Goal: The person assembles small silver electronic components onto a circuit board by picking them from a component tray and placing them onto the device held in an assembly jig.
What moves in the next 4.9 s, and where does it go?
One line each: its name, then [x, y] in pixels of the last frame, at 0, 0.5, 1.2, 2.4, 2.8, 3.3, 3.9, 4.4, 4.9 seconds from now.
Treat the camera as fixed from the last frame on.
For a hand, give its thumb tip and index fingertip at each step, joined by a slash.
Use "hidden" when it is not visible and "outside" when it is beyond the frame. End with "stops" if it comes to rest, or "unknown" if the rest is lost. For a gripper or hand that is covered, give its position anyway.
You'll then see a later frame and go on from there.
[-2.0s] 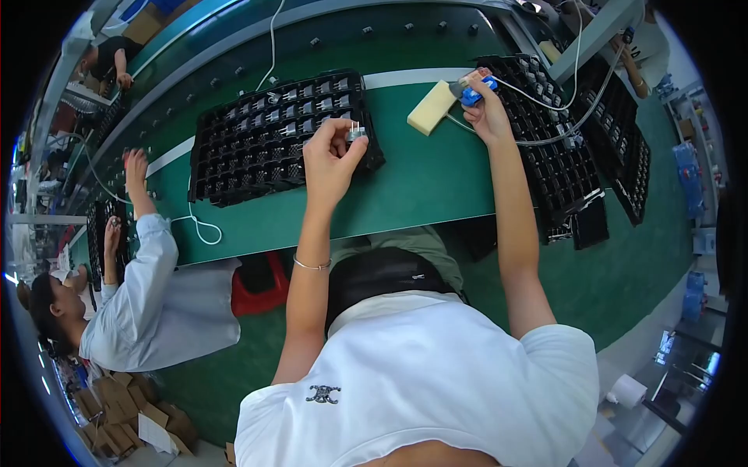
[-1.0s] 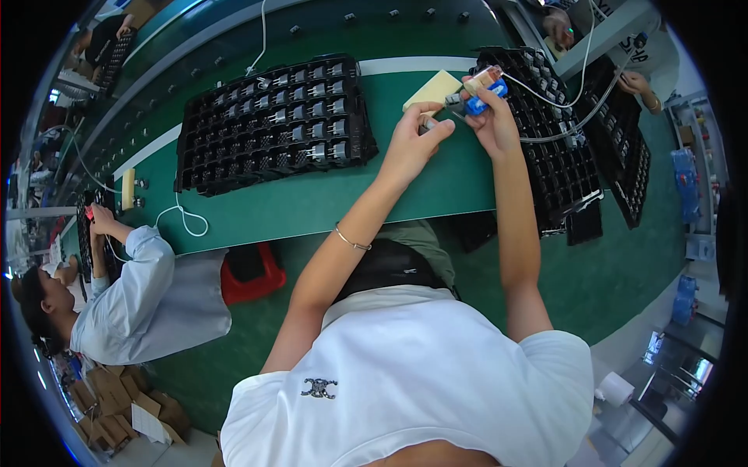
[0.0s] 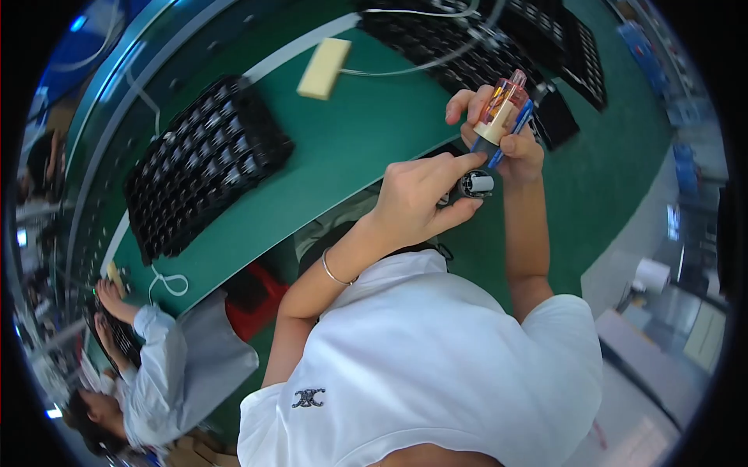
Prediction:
blue and clear orange tester: [503, 113] [569, 157] [478, 125] [530, 134] [468, 129] [403, 113] [354, 59] [332, 47] [328, 53]
small gray two-pin component: [479, 183] [520, 189] [441, 152] [457, 184] [425, 153] [373, 147] [323, 79] hidden hidden
small gray two-pin component: [429, 156] [484, 195] hidden hidden hidden hidden [306, 122] [303, 134] [296, 150]
left hand: [474, 202]/[479, 160] [511, 199]/[507, 181] [455, 165]/[452, 159] [464, 195]/[450, 182] [455, 174]/[414, 166] [417, 160]/[381, 157] [344, 114]/[319, 122] [308, 126]/[317, 116] [305, 144]/[294, 130]
right hand: [508, 146]/[473, 111] [572, 175]/[547, 135] [472, 137]/[454, 116] [527, 139]/[509, 114] [467, 130]/[444, 118] [396, 120]/[378, 115] [348, 60]/[338, 64] [324, 64]/[338, 49] [318, 69]/[342, 59]

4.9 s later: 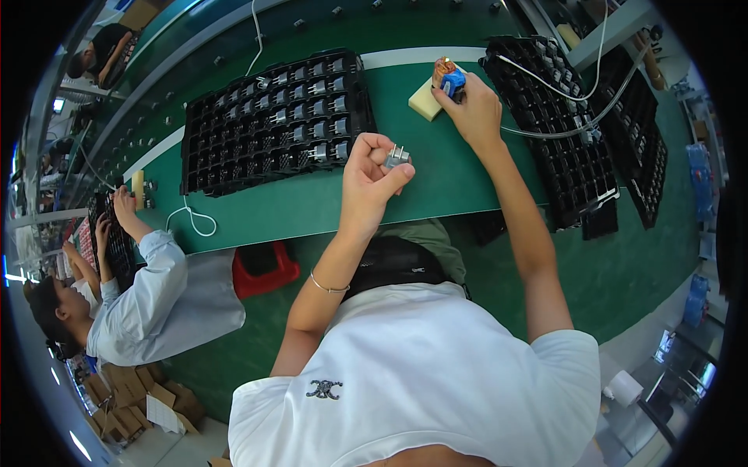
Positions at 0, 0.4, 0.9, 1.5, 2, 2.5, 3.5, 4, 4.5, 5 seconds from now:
blue and clear orange tester: [449, 77] [450, 69] [448, 64] [408, 14] [394, 69] [409, 102] [456, 77] [452, 68] [420, 15] [400, 92]
small gray two-pin component: [396, 160] [388, 181] [383, 179] [307, 127] [323, 123] [357, 137] hidden hidden hidden [368, 32]
small gray two-pin component: hidden hidden hidden hidden hidden hidden [285, 122] [315, 119] [333, 113] [365, 115]
left hand: [409, 160]/[401, 140] [401, 180]/[391, 159] [390, 178]/[391, 155] [332, 125]/[320, 119] [351, 119]/[335, 112] [383, 137]/[364, 130] [297, 124]/[281, 129] [307, 119]/[311, 110] [335, 119]/[328, 101] [370, 124]/[353, 113]
right hand: [434, 88]/[458, 88] [435, 80]/[459, 83] [436, 79]/[455, 76] [402, 26]/[414, 18] [380, 65]/[369, 62] [395, 100]/[383, 92] [443, 84]/[458, 71] [435, 73]/[451, 57] [409, 25]/[423, 14] [386, 94]/[383, 76]

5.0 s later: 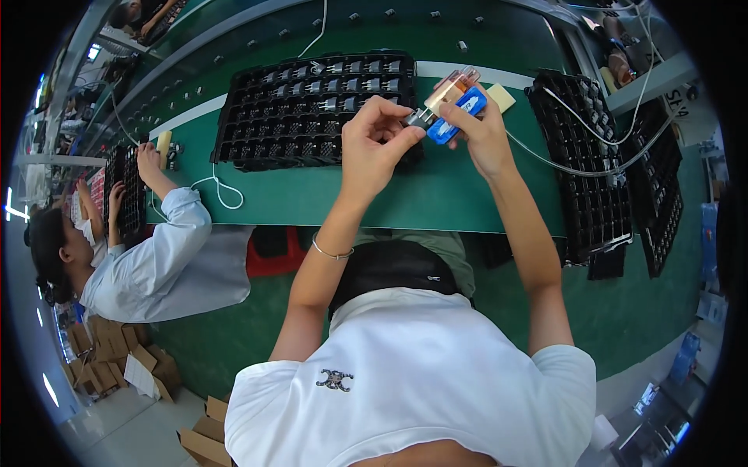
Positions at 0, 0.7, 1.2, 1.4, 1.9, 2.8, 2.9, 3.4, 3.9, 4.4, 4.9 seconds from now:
blue and clear orange tester: [455, 105] [504, 105] [503, 102] [501, 101] [504, 89] [496, 95] [496, 89] [469, 30] [452, 95] [489, 109] [499, 99]
small gray two-pin component: [418, 120] [481, 114] hidden hidden hidden hidden hidden hidden [450, 47] stops
small gray two-pin component: hidden hidden [368, 122] [378, 116] [397, 119] [396, 119] [394, 119] [389, 114] [415, 119] [461, 119] hidden
left hand: [422, 130]/[408, 116] [384, 130]/[354, 132] [371, 123]/[346, 132] [381, 123]/[360, 119] [402, 124]/[388, 113] [398, 125]/[391, 111] [394, 126]/[390, 110] [390, 125]/[386, 104] [419, 130]/[407, 110] [391, 139]/[361, 138] [390, 126]/[367, 133]
right hand: [442, 105]/[440, 87] [486, 105]/[493, 98] [488, 108]/[504, 95] [488, 109]/[504, 97] [488, 100]/[507, 88] [482, 103]/[498, 88] [480, 96]/[497, 80] [457, 37]/[471, 29] [436, 103]/[432, 83] [478, 115]/[470, 105] [488, 105]/[502, 96]

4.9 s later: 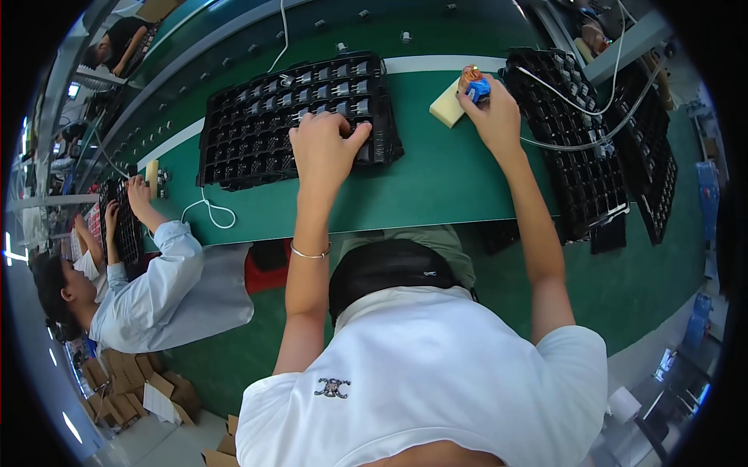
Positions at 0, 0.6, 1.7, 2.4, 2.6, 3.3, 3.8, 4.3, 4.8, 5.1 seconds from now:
blue and clear orange tester: [475, 84] [474, 75] [432, 84] [486, 87] [478, 82] [467, 43] [441, 17] [440, 103] [465, 97] [479, 88]
small gray two-pin component: [361, 126] [352, 113] [395, 109] hidden hidden hidden hidden [412, 34] stops
small gray two-pin component: hidden hidden hidden hidden [340, 152] [368, 124] [372, 120] [407, 125] [439, 108] hidden
left hand: [366, 127]/[345, 136] [366, 121]/[348, 116] [407, 114]/[385, 106] [360, 149]/[327, 161] [344, 152]/[320, 164] [373, 131]/[365, 114] [378, 131]/[372, 110] [412, 134]/[393, 121] [379, 152]/[350, 147] [368, 152]/[337, 160]
right hand: [464, 93]/[477, 81] [461, 83]/[475, 69] [417, 91]/[408, 82] [470, 96]/[483, 76] [464, 94]/[479, 77] [453, 55]/[466, 47] [433, 29]/[442, 23] [425, 108]/[416, 94] [453, 102]/[450, 97] [464, 95]/[479, 83]

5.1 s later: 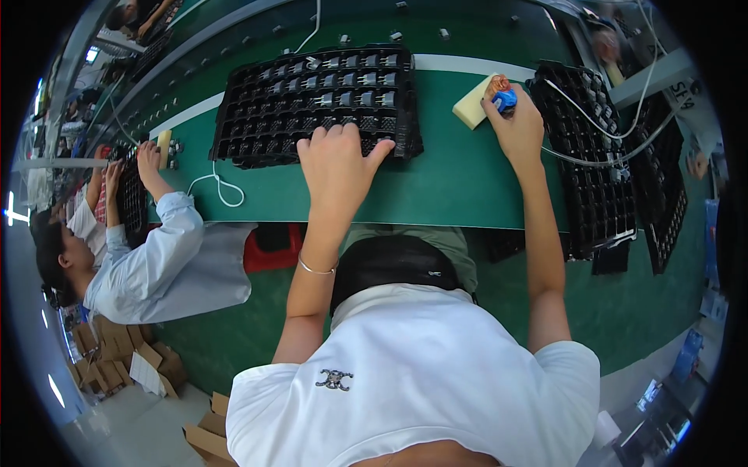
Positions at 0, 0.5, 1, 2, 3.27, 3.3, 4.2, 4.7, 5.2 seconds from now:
blue and clear orange tester: [501, 95] [499, 91] [501, 88] [477, 35] [455, 109] [454, 109] [496, 89] [497, 89] [468, 21]
small gray two-pin component: hidden [381, 142] [382, 135] [359, 129] [418, 127] [419, 127] hidden hidden hidden
small gray two-pin component: hidden hidden hidden hidden hidden hidden [262, 86] [350, 99] hidden
left hand: [385, 146]/[353, 150] [383, 146]/[363, 149] [384, 144]/[370, 143] [348, 117]/[364, 113] [423, 135]/[408, 121] [424, 136]/[408, 123] [277, 81]/[255, 97] [357, 104]/[346, 93] [381, 117]/[379, 104]
right hand: [486, 100]/[502, 90] [486, 97]/[502, 91] [487, 95]/[504, 86] [466, 44]/[479, 32] [446, 105]/[433, 95] [447, 107]/[434, 96] [484, 96]/[498, 82] [485, 96]/[500, 83] [458, 30]/[472, 15]

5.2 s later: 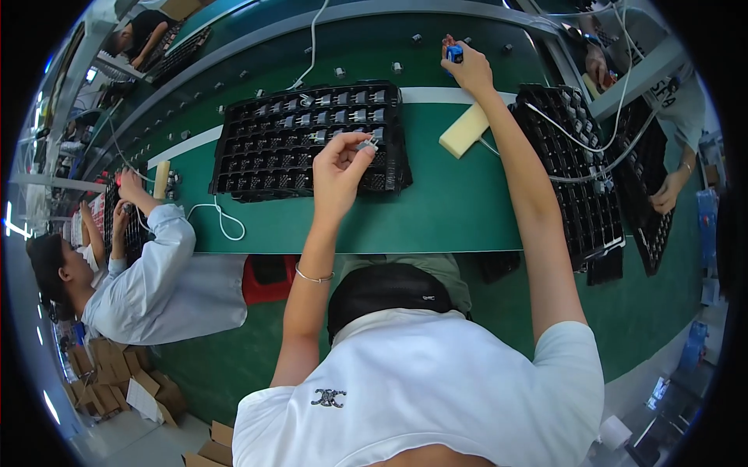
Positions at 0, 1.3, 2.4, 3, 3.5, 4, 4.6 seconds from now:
blue and clear orange tester: [452, 50] [437, 137] [483, 115] [480, 115] [481, 116] [459, 62] [426, 91]
small gray two-pin component: hidden hidden [328, 129] [351, 143] [352, 145] [349, 137] [377, 122]
left hand: [372, 150]/[370, 137] [409, 158]/[395, 144] [334, 131]/[326, 122] [358, 147]/[349, 138] [358, 147]/[350, 139] [353, 140]/[356, 124] [378, 128]/[370, 115]
right hand: [443, 61]/[456, 44] [430, 137]/[417, 130] [471, 122]/[485, 114] [469, 124]/[484, 123] [469, 125]/[486, 129] [447, 73]/[457, 57] [413, 95]/[403, 82]

